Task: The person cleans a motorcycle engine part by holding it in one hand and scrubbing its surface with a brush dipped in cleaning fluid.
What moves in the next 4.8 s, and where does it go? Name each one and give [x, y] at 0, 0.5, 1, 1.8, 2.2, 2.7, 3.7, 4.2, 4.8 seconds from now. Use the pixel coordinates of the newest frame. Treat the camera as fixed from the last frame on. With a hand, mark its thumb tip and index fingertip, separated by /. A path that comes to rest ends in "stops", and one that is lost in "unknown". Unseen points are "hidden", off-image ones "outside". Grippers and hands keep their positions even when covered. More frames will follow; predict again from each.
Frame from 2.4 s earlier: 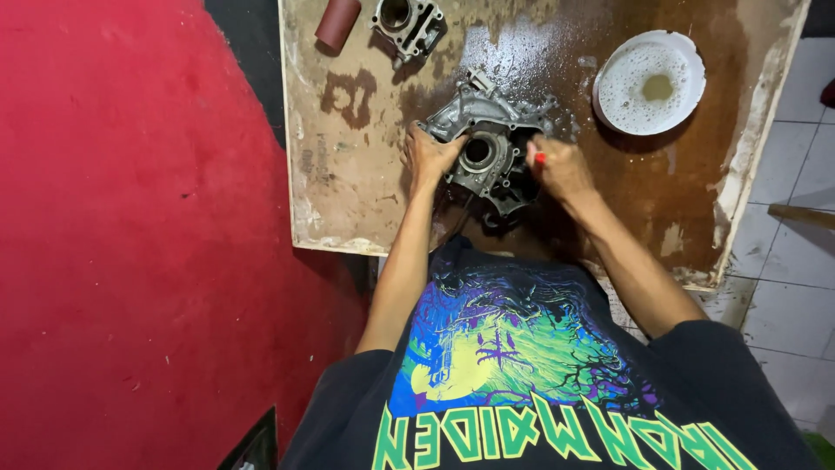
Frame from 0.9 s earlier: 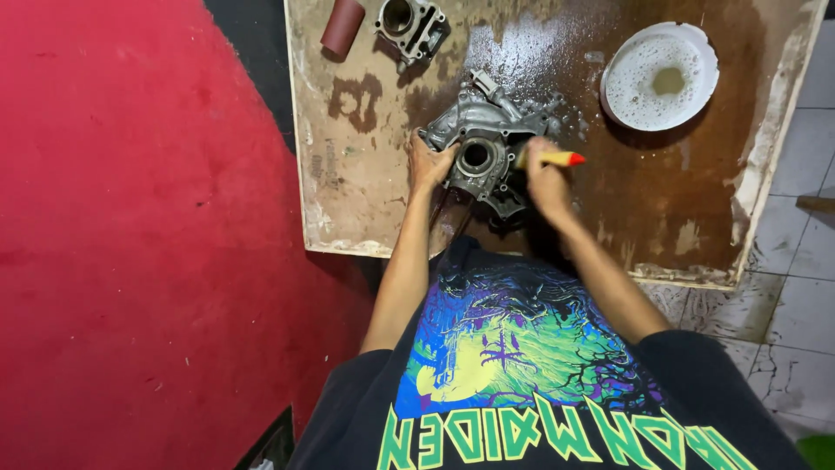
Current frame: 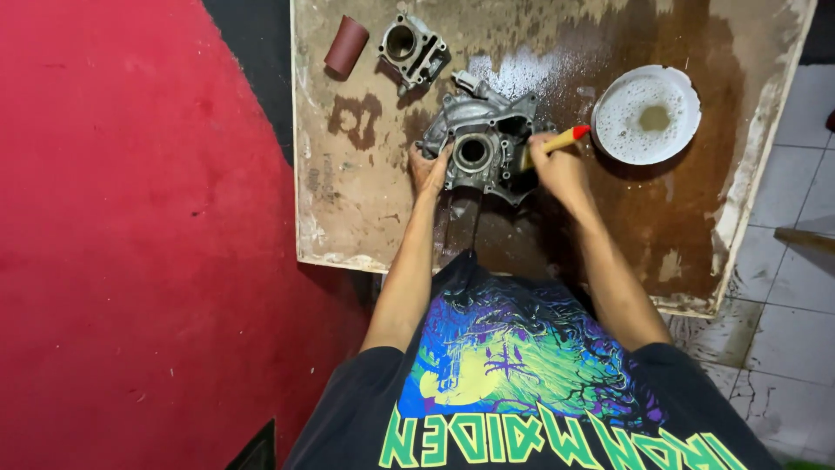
grey metal engine crankcase: [483, 146] [494, 132] [496, 127] [499, 133] [499, 132] [499, 133] [498, 132] stops
yellow brush with red tip: [551, 145] [551, 137] [605, 146] [705, 139] [690, 135] [636, 152] [580, 155] [565, 153] [555, 132]
left hand: [453, 145]/[411, 142] [462, 145]/[420, 151] [483, 155]/[415, 142] [491, 182]/[454, 123] [492, 181]/[453, 123] [492, 180]/[454, 124] [491, 181]/[453, 127] stops
right hand: [533, 140]/[535, 138] [539, 127]/[533, 131] [587, 130]/[580, 127] [718, 124]/[694, 125] [676, 125]/[675, 119] [607, 146]/[615, 134] [556, 138]/[563, 136] [544, 144]/[552, 144] [532, 122]/[540, 119]

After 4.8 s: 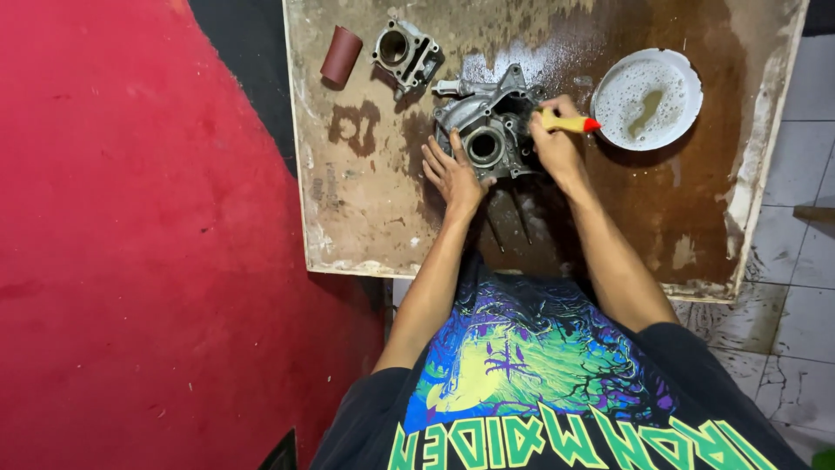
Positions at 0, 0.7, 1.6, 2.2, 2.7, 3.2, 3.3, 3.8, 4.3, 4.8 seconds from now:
yellow brush with red tip: [558, 123] [558, 105] [526, 134] [523, 156] [520, 153] [518, 158] [532, 162] [509, 180] [494, 167] [497, 159]
right hand: [533, 115]/[541, 111] [527, 116]/[529, 117] [519, 157]/[518, 159] [513, 163]/[513, 152] [503, 162]/[503, 153] [506, 167]/[501, 156] [522, 166]/[516, 155] [499, 185]/[498, 175] [487, 161]/[494, 167] [489, 146]/[496, 148]

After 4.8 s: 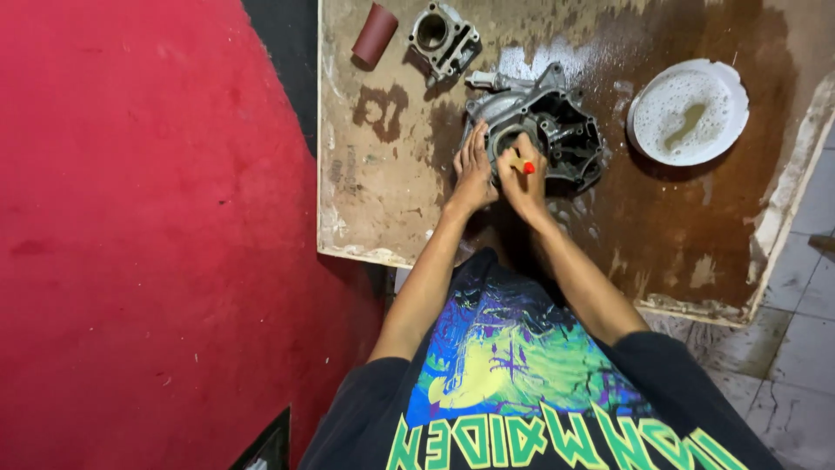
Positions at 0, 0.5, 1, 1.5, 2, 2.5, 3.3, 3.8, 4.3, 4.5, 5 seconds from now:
yellow brush with red tip: [518, 161] [530, 158] [528, 151] [524, 150] [516, 161] [531, 137] [510, 175] [520, 148] [519, 155] [533, 148] [508, 179]
right hand: [512, 147]/[519, 149] [514, 140]/[523, 142] [510, 141]/[518, 140] [510, 147]/[518, 143] [518, 155]/[513, 146] [510, 135]/[518, 123] [522, 171]/[519, 157] [514, 138]/[517, 128] [508, 158]/[510, 150] [523, 147]/[525, 136] [501, 176]/[506, 169]

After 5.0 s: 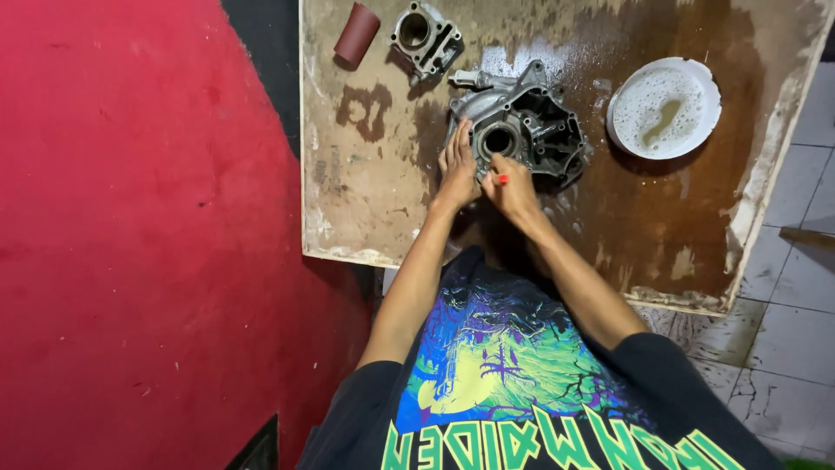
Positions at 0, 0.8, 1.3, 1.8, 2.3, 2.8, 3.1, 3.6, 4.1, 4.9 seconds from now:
yellow brush with red tip: [497, 176] [691, 125] [719, 132] [703, 151] [575, 192] [561, 166] [563, 153] [582, 144] [561, 145] [618, 149]
left hand: [482, 168]/[464, 123] [495, 196]/[469, 123] stops
right hand: [491, 174]/[495, 166] [688, 125]/[703, 117] [704, 123]/[702, 120] [709, 127]/[695, 134] [562, 176]/[566, 165] [547, 154]/[552, 147] [559, 150]/[564, 143] [567, 138]/[575, 148] [555, 136]/[562, 147] [596, 135]/[602, 140]

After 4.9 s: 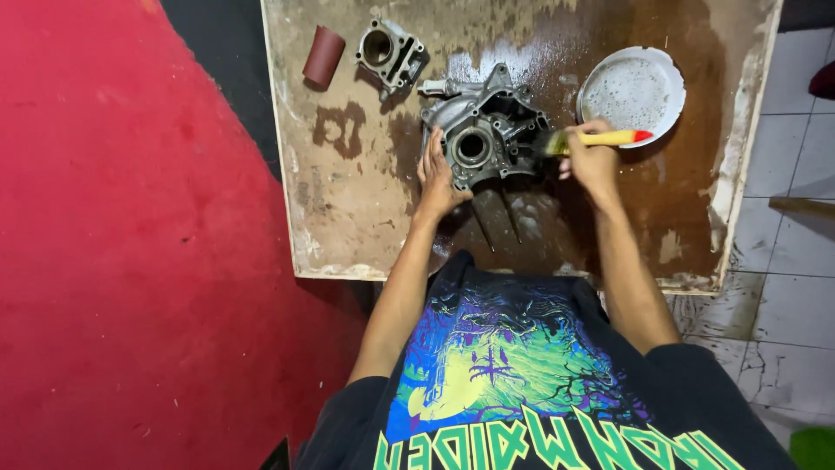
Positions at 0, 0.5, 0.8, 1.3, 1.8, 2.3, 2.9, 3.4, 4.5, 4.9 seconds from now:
yellow brush with red tip: [592, 140] [543, 212] [587, 167] [567, 184] [554, 207] [547, 213] [642, 109] [682, 121] [533, 141] [502, 163]
right hand: [568, 129]/[575, 133] [536, 197]/[538, 193] [577, 154]/[579, 151] [554, 171]/[554, 172] [546, 186]/[548, 181] [549, 185]/[550, 181] [626, 109]/[629, 103] [693, 101]/[681, 98] [516, 128]/[513, 128] [488, 152]/[489, 137]

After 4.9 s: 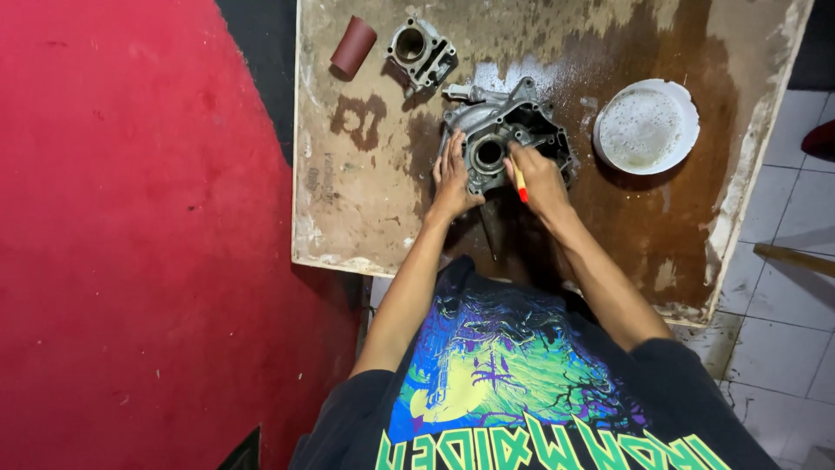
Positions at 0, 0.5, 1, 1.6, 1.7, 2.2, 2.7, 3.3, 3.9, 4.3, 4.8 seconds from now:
grey metal engine crankcase: [505, 141] [503, 143] [503, 140] [505, 138] [506, 137] [504, 137] [508, 138] [503, 144] [502, 171] stops
yellow brush with red tip: [518, 175] [515, 168] [513, 182] [522, 173] [510, 171] [527, 152] [522, 141] [531, 176] [553, 178] [539, 185] [545, 182]
left hand: [486, 201]/[461, 134] [484, 201]/[461, 134] [485, 200]/[462, 134] [485, 198]/[462, 132] [486, 197]/[463, 131] [489, 198]/[460, 129] [481, 156]/[444, 125] [475, 169]/[463, 163] [463, 186]/[469, 192] [463, 183]/[467, 195] [462, 176]/[464, 194]
right hand: [506, 162]/[509, 147] [500, 175]/[499, 160] [503, 189]/[497, 175] [517, 171]/[516, 161] [502, 173]/[502, 164] [512, 144]/[516, 137] [502, 137]/[504, 128] [507, 178]/[508, 170] [534, 177]/[538, 178] [526, 177]/[530, 183] [530, 173]/[525, 178]

